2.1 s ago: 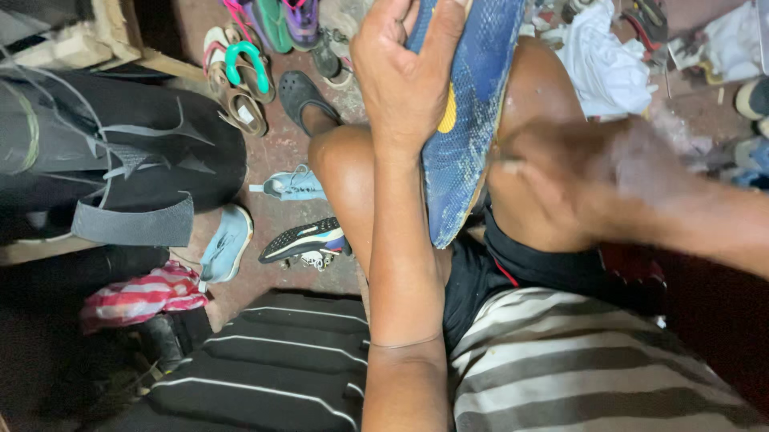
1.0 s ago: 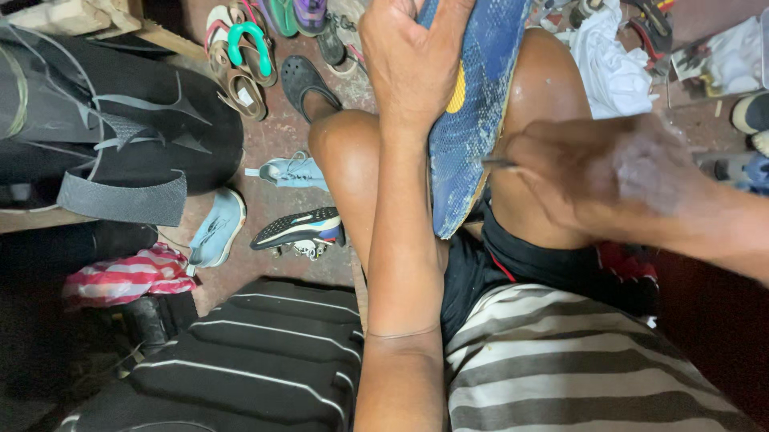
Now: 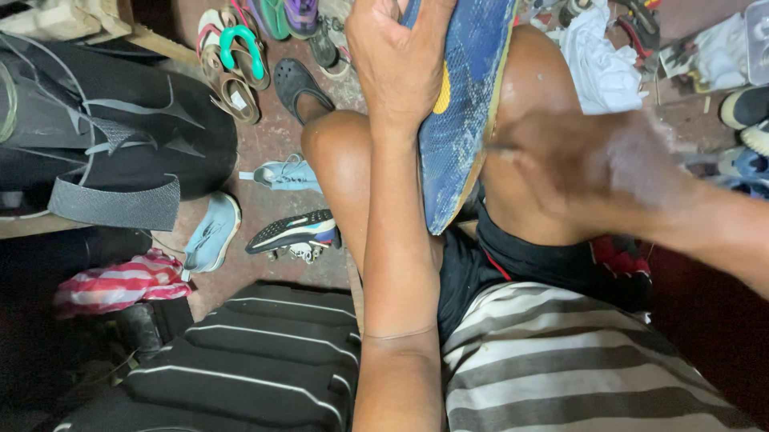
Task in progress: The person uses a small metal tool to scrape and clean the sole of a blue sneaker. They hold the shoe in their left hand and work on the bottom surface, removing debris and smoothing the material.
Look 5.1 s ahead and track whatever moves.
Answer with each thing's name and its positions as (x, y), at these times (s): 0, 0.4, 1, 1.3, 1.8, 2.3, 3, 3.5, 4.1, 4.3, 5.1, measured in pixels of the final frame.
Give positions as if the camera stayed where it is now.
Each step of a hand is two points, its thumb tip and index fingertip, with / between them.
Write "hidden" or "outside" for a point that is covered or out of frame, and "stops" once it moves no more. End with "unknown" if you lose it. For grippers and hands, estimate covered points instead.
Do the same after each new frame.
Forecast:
blue sneaker with yellow swoosh: (471, 84) (472, 76) (329, 73) (336, 82) (360, 79) (391, 89) (376, 94) (368, 91) (392, 31) (402, 18) outside
metal scissors: (507, 150) (571, 121) (447, 108) (442, 108) (456, 124) (446, 131) (485, 111) (483, 85) (502, 78) (504, 78) outside
left hand: outside/(425, 8) outside (255, 31)/(280, 67) (269, 33)/(285, 67) (292, 19)/(300, 51) (334, 16)/(313, 27) (308, 36)/(302, 30) (238, 48)/(281, 57) (272, 56)/(286, 10) (338, 38)/outside outside
right hand: (512, 155)/(501, 136) (540, 150)/(546, 132) (420, 124)/(429, 110) (416, 125)/(426, 111) (432, 128)/(417, 109) (431, 135)/(432, 115) (459, 122)/(465, 117) (454, 95)/(449, 82) (489, 67)/(454, 52) (488, 56)/(463, 54) outside

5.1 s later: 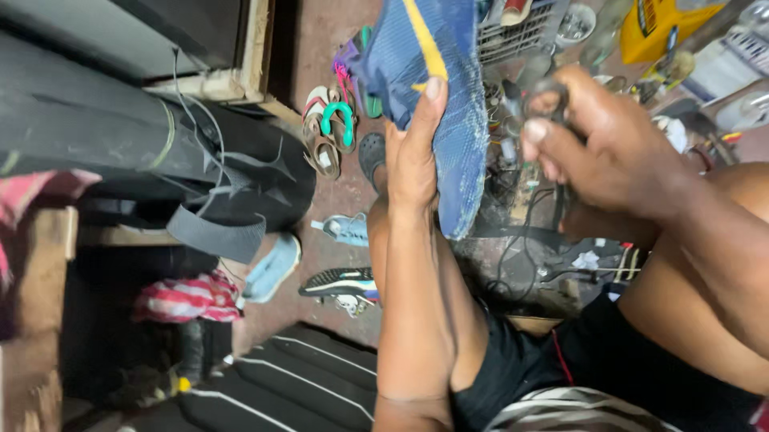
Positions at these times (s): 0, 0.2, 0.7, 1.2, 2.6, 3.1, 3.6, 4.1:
blue sneaker with yellow swoosh: (447, 84) (448, 84) (439, 89) (438, 91) (436, 96) (445, 99) (443, 96) (442, 102)
metal scissors: (553, 120) (553, 128) (496, 175) (497, 159) (496, 165) (501, 169) (491, 183) (492, 173)
left hand: (434, 86)/(443, 70) (429, 90)/(433, 66) (418, 92)/(421, 76) (423, 85)/(413, 70) (418, 76)/(383, 73) (426, 79)/(387, 71) (418, 76)/(402, 76) (417, 80)/(423, 73)
right hand: (529, 130)/(533, 121) (521, 142)/(528, 117) (495, 181)/(484, 155) (510, 168)/(494, 145) (519, 181)/(502, 162) (516, 177)/(501, 164) (512, 185)/(495, 165) (510, 183)/(497, 164)

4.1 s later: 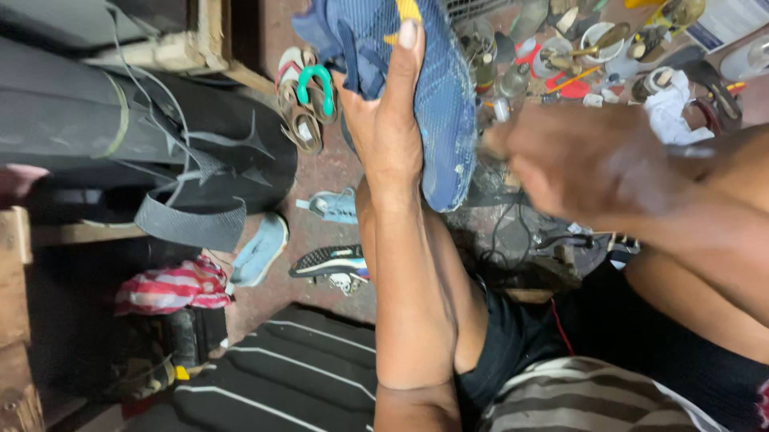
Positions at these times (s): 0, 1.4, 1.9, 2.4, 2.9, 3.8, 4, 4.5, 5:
blue sneaker with yellow swoosh: (437, 62) (439, 59) (430, 60) (424, 60) (424, 64) (428, 65) (429, 67) (420, 66) (428, 62)
metal scissors: (495, 149) (495, 155) (487, 170) (482, 169) (510, 123) (487, 154) (493, 135) (478, 153) (473, 169)
left hand: (408, 35)/(413, 24) (412, 31)/(398, 22) (398, 34)/(399, 15) (392, 37)/(401, 16) (389, 39)/(399, 16) (395, 52)/(412, 34) (399, 48)/(414, 34) (383, 36)/(391, 13) (387, 29)/(390, 17)
right hand: (515, 159)/(501, 139) (513, 159)/(499, 143) (510, 167)/(491, 146) (491, 164)/(477, 148) (516, 136)/(508, 123) (506, 156)/(490, 127) (505, 147)/(490, 122) (496, 165)/(482, 148) (491, 167)/(474, 153)

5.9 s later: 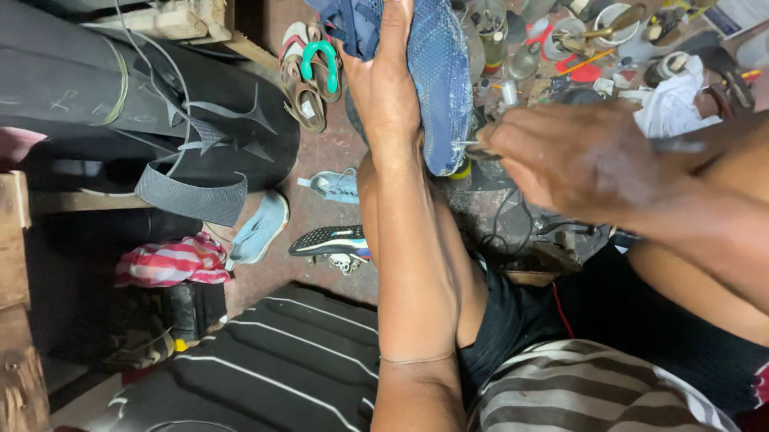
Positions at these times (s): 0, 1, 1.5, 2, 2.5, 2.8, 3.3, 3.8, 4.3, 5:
blue sneaker with yellow swoosh: (433, 41) (445, 45) (446, 47) (434, 41) (430, 42) (432, 32) outside outside outside (585, 22)
metal scissors: (485, 151) (488, 157) (496, 150) (487, 145) (521, 127) (547, 64) (523, 47) (539, 68) (567, 57) outside
left hand: (390, 5)/outside (402, 6)/outside (401, 4)/outside (392, 3)/outside outside (387, 3)/outside (396, 25)/(435, 3) (420, 2)/outside outside (596, 121)/(462, 31)
right hand: (501, 149)/(485, 131) (507, 160)/(492, 143) (513, 154)/(506, 140) (510, 148)/(495, 133) (523, 137)/(518, 122) (526, 84)/(530, 69) (505, 59)/(496, 55) (491, 145)/(475, 18) (497, 115)/(519, 3) (663, 133)/outside

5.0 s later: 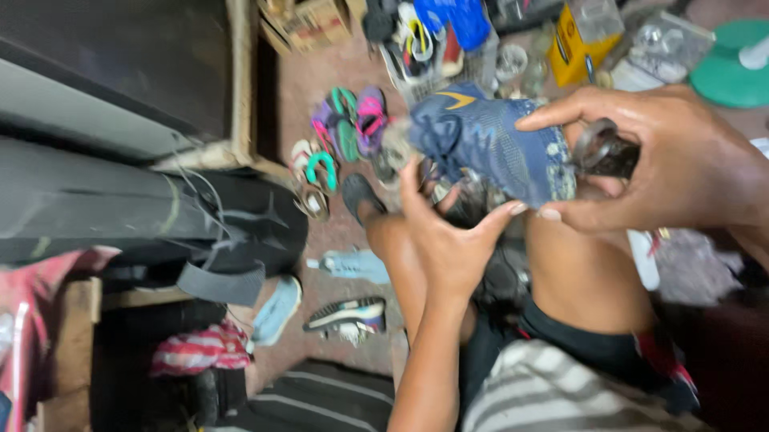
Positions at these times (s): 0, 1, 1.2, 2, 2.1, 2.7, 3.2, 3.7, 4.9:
blue sneaker with yellow swoosh: (493, 144) (468, 205) (473, 203) (475, 204) (473, 204) (479, 202) (472, 203) (467, 204) (461, 205)
metal scissors: (608, 154) (626, 237) (629, 240) (597, 253) (595, 243) (585, 239) (587, 257) (588, 250) (581, 236)
left hand: (521, 203)/(416, 153) (568, 269)/(546, 202) (575, 277)/(554, 209) (566, 265)/(555, 204) (565, 266)/(553, 205) (583, 280)/(554, 213) (565, 271)/(556, 201) (557, 261)/(551, 198) (550, 260)/(549, 191)
right hand: (561, 210)/(531, 128) (608, 259)/(610, 235) (611, 256)/(610, 239) (590, 256)/(591, 240) (591, 257)/(591, 242) (589, 257)/(586, 235) (604, 264)/(608, 251) (600, 276)/(607, 267) (602, 245)/(611, 238)

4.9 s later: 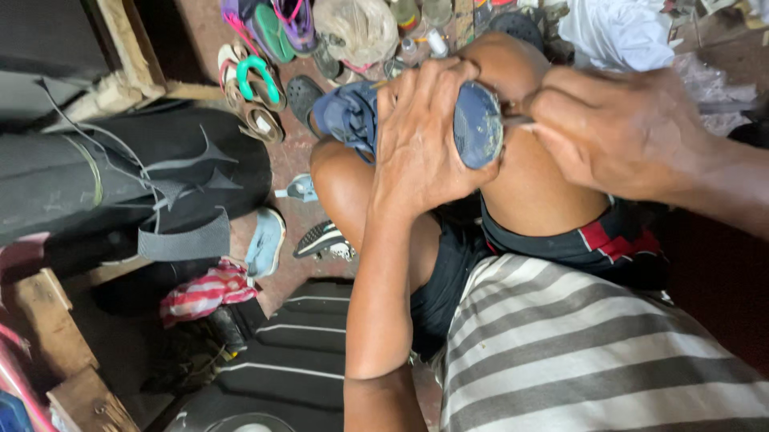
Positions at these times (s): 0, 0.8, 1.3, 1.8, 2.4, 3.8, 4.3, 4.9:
metal scissors: (521, 120) (529, 112) (525, 139) (521, 129) (526, 121) (525, 124) (523, 123) (530, 126)
left hand: (491, 156)/(472, 67) (497, 153)/(474, 72) (498, 151)/(473, 67) (496, 149)/(474, 60) (500, 143)/(477, 55) (504, 138)/(474, 47) (505, 135)/(473, 47) (511, 133)/(475, 47)
right hand: (548, 125)/(558, 115) (547, 127)/(566, 121) (544, 131)/(553, 125) (543, 123)/(556, 125) (553, 115)/(564, 119) (551, 116)/(555, 115) (546, 112)/(545, 108) (528, 134)/(542, 118)

